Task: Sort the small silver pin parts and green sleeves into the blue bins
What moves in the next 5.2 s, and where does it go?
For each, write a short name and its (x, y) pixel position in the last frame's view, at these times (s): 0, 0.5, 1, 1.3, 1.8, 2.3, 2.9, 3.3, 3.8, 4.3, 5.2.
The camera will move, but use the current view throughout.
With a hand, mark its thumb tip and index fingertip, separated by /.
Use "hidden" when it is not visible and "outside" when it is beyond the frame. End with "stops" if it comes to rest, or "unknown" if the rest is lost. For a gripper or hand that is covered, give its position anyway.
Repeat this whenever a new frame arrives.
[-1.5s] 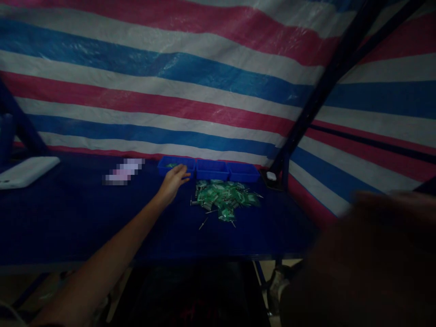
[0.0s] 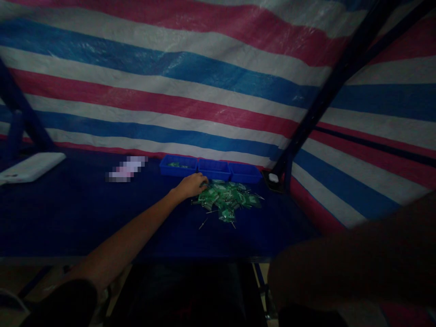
small green plastic bag: (205, 184) (203, 167) (205, 173) (204, 173) (210, 161) (183, 161) hidden hidden hidden hidden hidden
small green plastic bag: hidden hidden hidden hidden hidden hidden (205, 172) (211, 175) (203, 172) (214, 160) (170, 161)
left hand: (206, 187)/(208, 185) (198, 170)/(201, 169) (203, 170)/(205, 178) (204, 174)/(205, 175) (204, 176)/(206, 164) (208, 203)/(210, 187) (199, 171)/(199, 172) (211, 183)/(213, 183) (202, 171)/(201, 174) (205, 178)/(207, 171) (209, 186)/(209, 186)

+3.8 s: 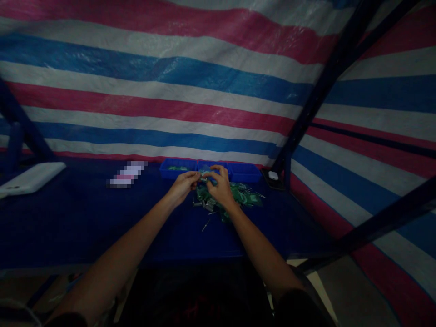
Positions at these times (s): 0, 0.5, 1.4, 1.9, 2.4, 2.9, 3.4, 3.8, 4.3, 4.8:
small green plastic bag: (204, 174) (213, 163) (171, 165) (171, 165) (171, 165) (171, 165) hidden hidden hidden hidden
small green plastic bag: hidden hidden hidden (205, 178) (201, 175) (209, 170) (182, 168) (182, 168) (182, 168) hidden
left hand: (202, 174)/(202, 176) (206, 180)/(208, 174) (210, 188)/(210, 188) (205, 178)/(207, 178) (196, 169)/(200, 178) (206, 182)/(210, 179) (212, 203)/(211, 191) (212, 198)/(214, 199) (214, 205)/(212, 194) (200, 178)/(201, 177)
right hand: (211, 182)/(203, 178) (220, 161)/(219, 170) (213, 178)/(212, 177) (207, 172)/(209, 177) (210, 179)/(202, 176) (211, 170)/(209, 172) (204, 164)/(202, 155) (215, 174)/(211, 171) (212, 177)/(209, 178) (212, 168)/(206, 177)

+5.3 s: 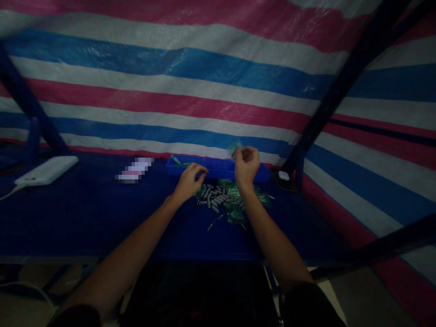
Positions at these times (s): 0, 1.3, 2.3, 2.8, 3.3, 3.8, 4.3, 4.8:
small green plastic bag: (236, 149) (186, 163) hidden hidden hidden hidden hidden hidden
small green plastic bag: hidden (222, 183) (212, 172) (214, 179) (212, 177) (224, 156) (188, 164) hidden
left hand: (204, 174)/(209, 172) (205, 178)/(206, 177) (210, 173)/(210, 172) (208, 182)/(213, 184) (208, 172)/(209, 173) (212, 184)/(216, 181) (211, 192)/(213, 191) (212, 191)/(214, 190)
right hand: (238, 148)/(240, 148) (226, 188)/(224, 180) (220, 180)/(216, 178) (216, 179)/(215, 177) (221, 183)/(215, 183) (227, 155)/(225, 161) (237, 163)/(236, 167) (239, 177)/(235, 177)

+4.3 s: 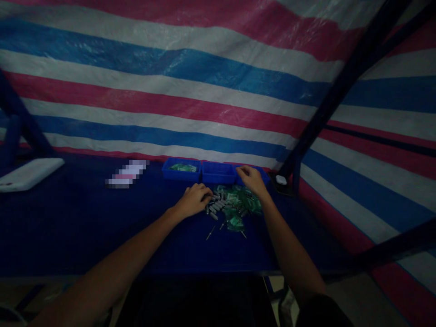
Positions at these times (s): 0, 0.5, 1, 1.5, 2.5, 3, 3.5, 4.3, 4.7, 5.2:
small green plastic bag: hidden (237, 186) (207, 186) (212, 188) (190, 167) hidden hidden hidden hidden hidden
small green plastic bag: hidden hidden hidden hidden hidden hidden (230, 192) (201, 184) (204, 175) (184, 164)
left hand: (210, 197)/(213, 197) (212, 197)/(214, 196) (206, 176)/(206, 178) (209, 186)/(211, 177) (224, 208)/(226, 201) (223, 206)/(224, 202) (220, 202)/(221, 199) (198, 174)/(203, 182) (199, 174)/(198, 171) (208, 184)/(207, 176)
right hand: (237, 168)/(236, 171) (239, 182)/(235, 182) (216, 189)/(209, 187) (216, 191)/(208, 188) (201, 172)/(200, 160) (239, 200)/(237, 186) (234, 199)/(228, 188) (212, 186)/(197, 175) (219, 186)/(211, 186) (264, 176)/(262, 176)

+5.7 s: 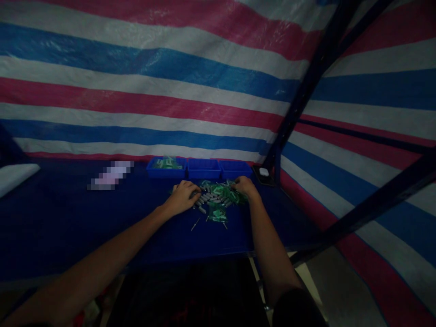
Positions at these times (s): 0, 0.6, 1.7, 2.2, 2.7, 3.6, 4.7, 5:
small green plastic bag: (233, 186) (191, 182) (185, 183) (204, 170) (204, 172) (203, 174) (172, 165) (166, 166)
left hand: (201, 195)/(201, 193) (188, 171)/(195, 184) (184, 176)/(186, 175) (188, 181)/(190, 177) (190, 185)/(192, 183) (191, 181)/(194, 185) (179, 168)/(176, 161) (196, 186)/(198, 179)
right hand: (233, 186)/(235, 184) (198, 187)/(189, 172) (193, 183)/(193, 180) (209, 169)/(209, 170) (210, 172)/(210, 173) (208, 175)/(206, 176) unknown

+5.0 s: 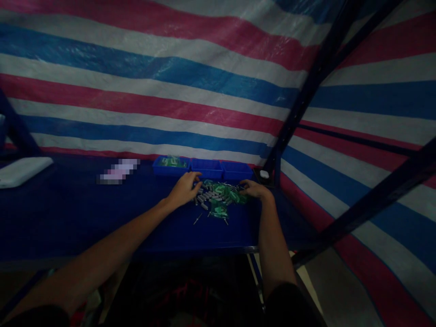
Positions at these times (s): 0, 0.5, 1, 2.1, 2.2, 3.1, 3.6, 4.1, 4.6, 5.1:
left hand: (200, 183)/(201, 176) (202, 184)/(205, 183) (199, 184)/(201, 184) (184, 183)/(185, 182) (183, 181)/(184, 182) (191, 174)/(192, 175) (193, 173)/(193, 179) (195, 188)/(191, 176) (204, 189)/(202, 181) (204, 186)/(202, 179)
right hand: (239, 193)/(239, 184) (226, 202)/(224, 191) (229, 174)/(234, 177) (192, 193)/(193, 189) (186, 202)/(186, 196) (199, 178)/(196, 177) (202, 173)/(200, 174) (238, 172)/(238, 172) (219, 182)/(220, 179) (218, 181)/(219, 181)

